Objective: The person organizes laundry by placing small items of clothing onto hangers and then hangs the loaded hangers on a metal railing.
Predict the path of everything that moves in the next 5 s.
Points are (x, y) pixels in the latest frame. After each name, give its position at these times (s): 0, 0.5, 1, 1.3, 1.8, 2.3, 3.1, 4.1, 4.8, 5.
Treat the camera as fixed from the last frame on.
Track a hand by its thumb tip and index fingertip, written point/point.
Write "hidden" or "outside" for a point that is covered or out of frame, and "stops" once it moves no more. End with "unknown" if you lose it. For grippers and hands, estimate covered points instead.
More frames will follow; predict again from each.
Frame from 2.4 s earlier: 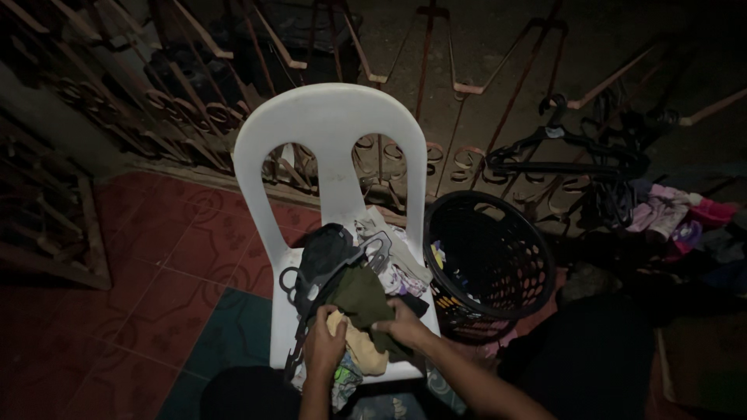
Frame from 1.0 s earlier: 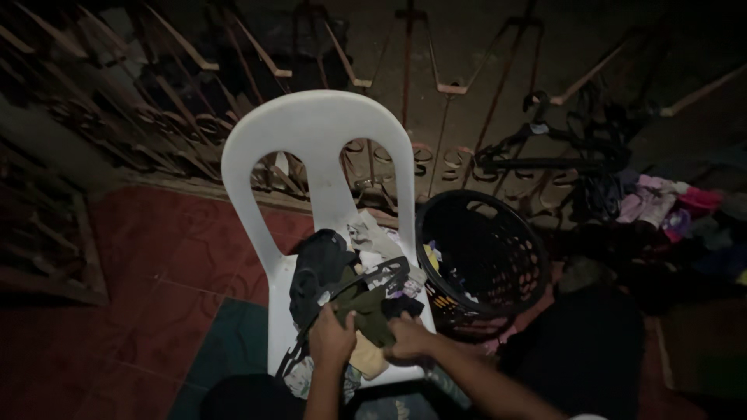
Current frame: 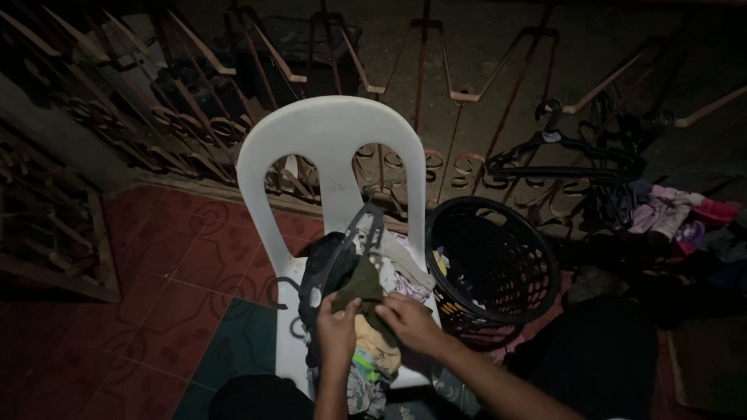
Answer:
black plastic hanger with small clothes: (324, 292) (351, 290) (328, 279) (347, 280) (341, 281) (332, 284) (316, 273) (250, 294) (222, 290) (242, 287)
olive green garment: (362, 289) (389, 296) (383, 290) (394, 284) (390, 285) (384, 292) (379, 295) (320, 309) (290, 302) (306, 300)
left hand: (357, 298)/(348, 291) (385, 306)/(371, 296) (362, 293)/(357, 278) (380, 294)/(372, 282) (372, 297)/(369, 281) (363, 298)/(358, 287) (347, 279)/(348, 270) (283, 308)/(275, 297) (261, 298)/(253, 291) (282, 298)/(276, 293)
right hand: (382, 307)/(390, 314) (404, 301)/(398, 277) (393, 299)/(380, 287) (409, 288)/(402, 278) (400, 301)/(396, 289) (400, 316)/(398, 302) (384, 291)/(374, 296) (357, 305)/(347, 285) (416, 274)/(420, 270) (411, 243)/(417, 237)

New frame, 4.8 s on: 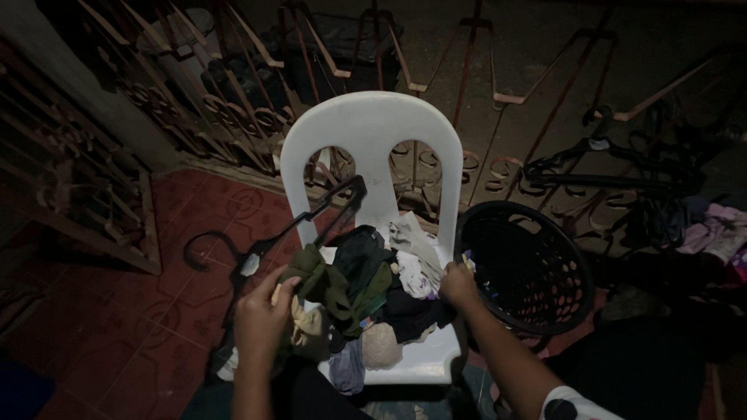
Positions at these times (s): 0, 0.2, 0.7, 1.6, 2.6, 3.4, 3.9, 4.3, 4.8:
black plastic hanger with small clothes: (259, 268) (278, 267) (340, 273) (336, 278) (330, 285) (342, 291) (346, 288) (347, 284) (341, 289)
olive green garment: (322, 286) (337, 286) (401, 305) (379, 294) (383, 308) (375, 305) (370, 312) (371, 309) (401, 334)
light grey garment: (416, 243) (418, 241) (470, 259) (446, 278) (395, 279) (386, 273) (391, 279) (395, 270) (399, 262)
left hand: (295, 280)/(287, 272) (314, 282)/(308, 277) (373, 283)/(369, 269) (465, 313)/(417, 265) (435, 304)/(435, 290) (402, 280)/(403, 270) (384, 299)/(391, 283) (387, 288)/(398, 276) (388, 286)/(375, 273)
right hand: (442, 273)/(447, 270) (441, 241)/(446, 236) (459, 230)/(462, 190) (418, 308)/(421, 296) (388, 268)/(386, 267) (391, 263)/(392, 259) (391, 281)/(396, 276) (389, 276)/(396, 273) (389, 287)/(387, 278)

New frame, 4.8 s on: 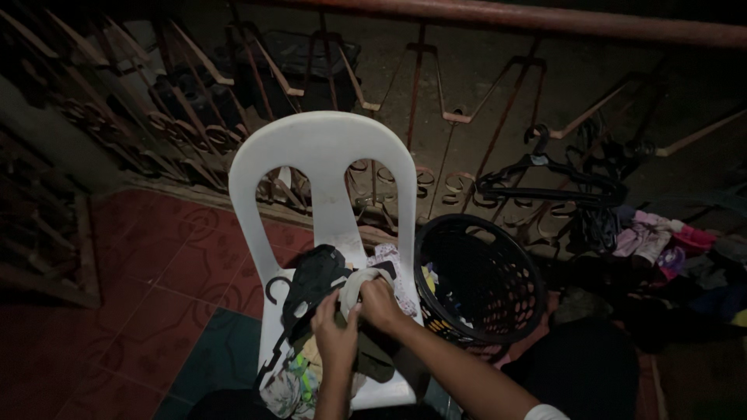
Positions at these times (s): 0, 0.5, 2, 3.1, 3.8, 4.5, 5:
black plastic hanger with small clothes: (306, 313) (308, 314) (338, 312) (315, 334) (315, 339) (310, 342) (327, 334)
olive green garment: (369, 354) (371, 354) (388, 350) (375, 348) (380, 348) (365, 348) (388, 358)
light grey garment: (356, 288) (358, 291) (391, 299) (373, 310) (378, 308) (375, 316) (392, 317)
left hand: (354, 305)/(341, 293) (345, 300)/(341, 297) (387, 325)/(344, 278) (353, 327)/(334, 300) (360, 323)/(359, 304) (353, 315)/(350, 306) (370, 327)/(367, 310)
right hand: (356, 306)/(353, 297) (359, 307)/(363, 300) (409, 285)/(406, 281) (389, 333)/(383, 316) (404, 319)/(400, 304) (382, 338)/(375, 311) (404, 327)/(397, 317)

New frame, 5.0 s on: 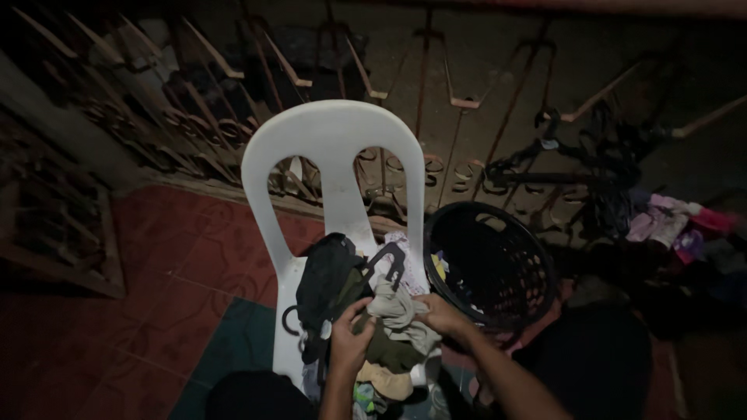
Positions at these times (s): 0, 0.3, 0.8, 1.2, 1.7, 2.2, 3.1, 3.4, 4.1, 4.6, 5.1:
black plastic hanger with small clothes: (331, 327) (314, 332) (318, 335) (319, 337) (320, 339) (321, 339) (335, 331) (317, 335) (317, 342) (318, 343) (337, 351)
olive green garment: (392, 350) (379, 342) (388, 346) (387, 345) (383, 342) (382, 344) (394, 340) (387, 341) (388, 346) (379, 331) (407, 360)
light grey garment: (397, 310) (379, 297) (377, 304) (369, 302) (368, 302) (372, 302) (397, 277) (382, 275) (379, 276) (376, 273) (399, 280)
left hand: (375, 320)/(372, 303) (363, 308)/(352, 300) (363, 309)/(353, 304) (363, 311)/(352, 303) (364, 310)/(354, 306) (367, 311)/(354, 310) (386, 307)/(374, 312) (362, 299)/(361, 308) (363, 293)/(367, 312) (363, 295)/(373, 294) (384, 302)/(391, 306)
right hand: (410, 321)/(403, 311) (398, 311)/(390, 280) (389, 298)/(386, 288) (382, 303)/(377, 297) (376, 306)/(378, 301) (373, 324)/(379, 306) (407, 278)/(409, 263) (394, 298)/(407, 252) (402, 283)/(400, 263) (397, 290)/(382, 264) (404, 274)/(401, 261)

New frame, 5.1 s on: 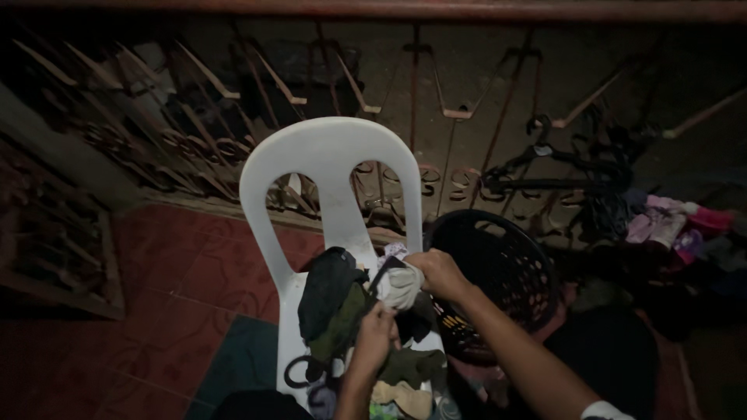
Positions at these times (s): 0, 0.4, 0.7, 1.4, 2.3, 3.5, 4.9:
olive green garment: (411, 366) (398, 351) (392, 355) (401, 360) stops
light grey garment: (399, 286) (384, 289) (385, 288) (397, 289) (392, 279) (390, 285) (398, 283)
left hand: (385, 308)/(393, 312) (374, 302)/(381, 302) (376, 303)/(383, 296) (383, 301)/(389, 291) (381, 294)/(387, 302) (387, 301)/(391, 298) (384, 294)/(394, 303)
right hand: (404, 280)/(401, 267) (391, 314)/(384, 286) (389, 310)/(378, 293) (409, 299)/(400, 287) (403, 293)/(395, 279) (394, 303)/(391, 302) (418, 290)/(423, 284)

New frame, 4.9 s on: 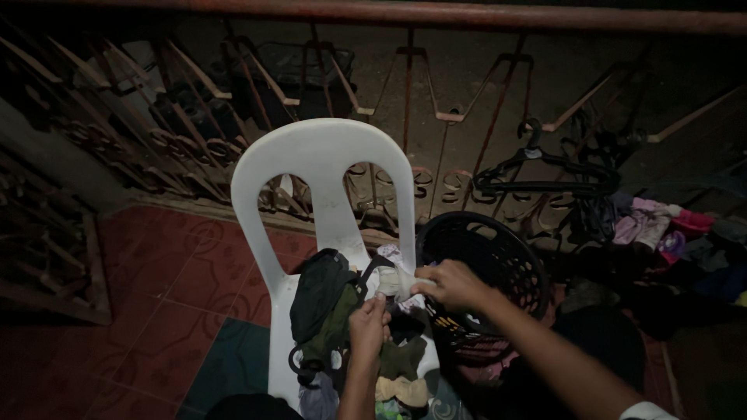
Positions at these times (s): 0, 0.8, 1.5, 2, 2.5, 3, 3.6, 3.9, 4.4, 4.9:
black plastic hanger with small clothes: (338, 356) (335, 354) (335, 352) (344, 308) (351, 290) (344, 300) (234, 295) (243, 296) (256, 290) (271, 294)
olive green garment: (402, 356) (395, 350) (373, 333) (392, 288) (406, 267) (389, 269) (285, 253) (307, 262) (331, 257) (336, 260)
light grey garment: (396, 283) (384, 279) (385, 278) (397, 246) (421, 229) (405, 237) (295, 213) (310, 215) (324, 210) (333, 214)
white and purple patterned garment: (390, 259) (390, 259) (390, 259) (390, 259) (390, 259) (390, 259) (390, 259) (394, 279) (391, 274) (406, 266)
left hand: (381, 295)/(391, 304) (377, 302)/(382, 299) (373, 339)/(359, 327) (384, 324)/(369, 315) (385, 309)/(376, 296) (353, 314)/(346, 304) (255, 308)/(243, 299) (271, 307)/(258, 296) (294, 302)/(283, 292) (310, 306)/(296, 295)
right hand: (415, 290)/(420, 284) (401, 287)/(407, 276) (375, 345)/(369, 319) (400, 273)/(408, 261) (405, 269)/(405, 248) (405, 279)/(409, 268) (390, 306)/(391, 291) (401, 281)/(402, 284) (393, 265)/(395, 273) (412, 238)/(413, 255)

